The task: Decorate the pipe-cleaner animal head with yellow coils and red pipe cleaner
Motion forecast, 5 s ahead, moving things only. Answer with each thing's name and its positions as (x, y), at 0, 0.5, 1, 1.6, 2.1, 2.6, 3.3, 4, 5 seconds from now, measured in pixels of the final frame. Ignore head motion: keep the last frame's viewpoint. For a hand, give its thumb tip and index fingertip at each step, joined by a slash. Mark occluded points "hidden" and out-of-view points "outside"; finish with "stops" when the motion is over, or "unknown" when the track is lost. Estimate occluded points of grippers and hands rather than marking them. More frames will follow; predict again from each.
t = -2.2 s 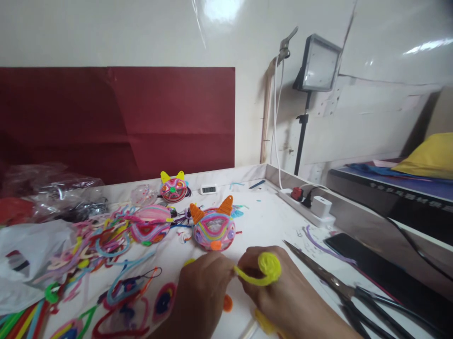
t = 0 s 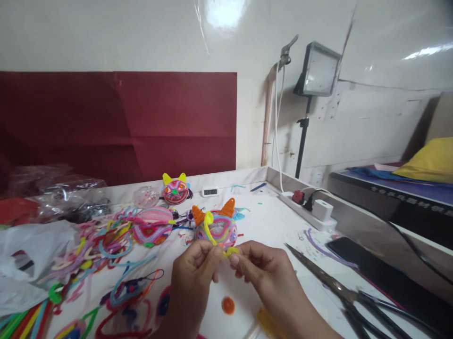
yellow coiled pipe cleaner: (215, 242) (222, 249) (231, 253) (214, 242) (221, 247) (238, 257) (230, 263) (228, 261) (221, 249)
left hand: (222, 246)/(219, 262) (223, 254)/(223, 272) (226, 258)/(227, 275) (223, 248)/(221, 266) (224, 252)/(222, 269) (227, 265)/(233, 282) (236, 279)/(232, 287) (230, 258)/(234, 274) (221, 242)/(219, 252)
right hand: (231, 254)/(233, 269) (237, 263)/(239, 282) (242, 273)/(240, 285) (227, 251)/(227, 262) (230, 258)/(237, 279) (247, 277)/(253, 294) (243, 244)/(235, 242) (238, 250)/(234, 260) (226, 255)/(227, 269)

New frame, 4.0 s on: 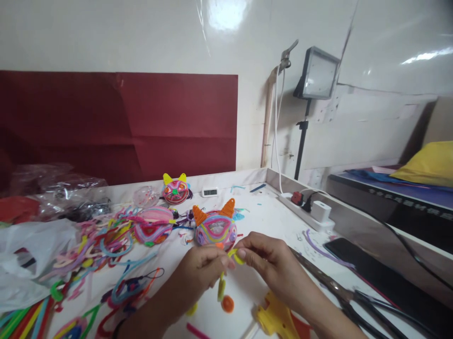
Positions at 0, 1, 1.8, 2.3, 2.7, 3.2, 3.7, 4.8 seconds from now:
yellow coiled pipe cleaner: (228, 260) (222, 248) (230, 256) (223, 249) (223, 248) (225, 253) (231, 256) (228, 249)
left hand: (230, 257)/(234, 272) (221, 241)/(220, 250) (222, 255)/(226, 273) (221, 244)/(219, 256) (222, 244)/(221, 256) (218, 249)/(222, 266) (224, 255)/(226, 273) (230, 264)/(229, 267)
right hand: (238, 249)/(234, 259) (226, 253)/(227, 267) (238, 273)/(241, 292) (228, 265)/(230, 276) (226, 254)/(229, 268) (233, 262)/(237, 281) (240, 271)/(243, 286) (236, 244)/(236, 255)

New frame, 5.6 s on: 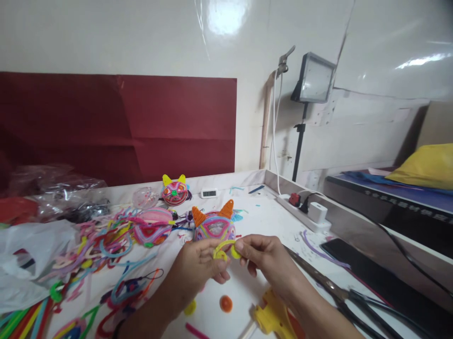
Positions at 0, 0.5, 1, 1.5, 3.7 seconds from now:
yellow coiled pipe cleaner: (225, 248) (225, 248) (226, 244) (222, 240) (212, 232)
yellow hot glue gun: (275, 315) (275, 315) (275, 315) (275, 315) (282, 260)
left hand: (229, 262)/(230, 249) (237, 271)/(232, 241) (227, 247)/(225, 257) (223, 242)/(220, 252) (210, 231)/(210, 241)
right hand: (233, 241)/(234, 254) (236, 239)/(234, 248) (236, 237)/(233, 245) (255, 236)/(251, 242) (285, 287)/(281, 285)

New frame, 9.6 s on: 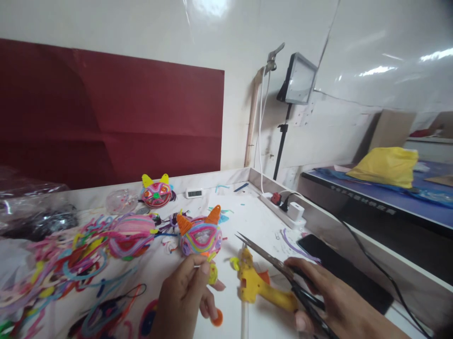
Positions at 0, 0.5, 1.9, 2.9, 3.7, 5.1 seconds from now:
yellow coiled pipe cleaner: (212, 270) (215, 271) (222, 284) (218, 270) (221, 274) (219, 271)
large black-handled scissors: (287, 271) (287, 259) stops
left hand: (213, 259)/(214, 271) (215, 263)/(219, 274) (217, 279)/(220, 295) (214, 265)/(214, 281) (214, 269)/(213, 287) (213, 266)/(213, 281)
right hand: (292, 311)/(284, 264) (294, 265)/(291, 249) (228, 272)/(224, 285) (218, 274)/(224, 286) (216, 279)/(227, 300) (217, 273)/(219, 284)

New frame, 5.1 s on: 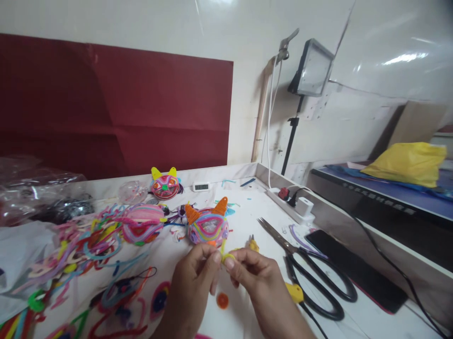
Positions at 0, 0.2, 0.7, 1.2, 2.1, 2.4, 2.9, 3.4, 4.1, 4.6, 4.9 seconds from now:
yellow coiled pipe cleaner: (226, 256) (227, 257) (230, 261) (231, 268) (228, 269) (231, 271) (231, 258) (229, 262) (230, 263) (231, 269) (230, 270)
left hand: (220, 251)/(219, 266) (219, 254)/(220, 268) (224, 261)/(225, 274) (219, 268)/(226, 287) (221, 265)/(223, 284) (219, 270)/(227, 286) (223, 261)/(230, 270) (220, 263)/(228, 274) (220, 263)/(229, 283) (219, 264)/(227, 280) (218, 263)/(224, 283)
right hand: (225, 257)/(225, 268) (223, 258)/(229, 275) (224, 261)/(234, 280) (231, 275)/(236, 290) (228, 270)/(234, 289) (231, 277)/(238, 292) (226, 264)/(231, 281) (225, 272)/(228, 267) (226, 261)/(230, 274) (237, 258)/(230, 257) (238, 261)/(230, 273)

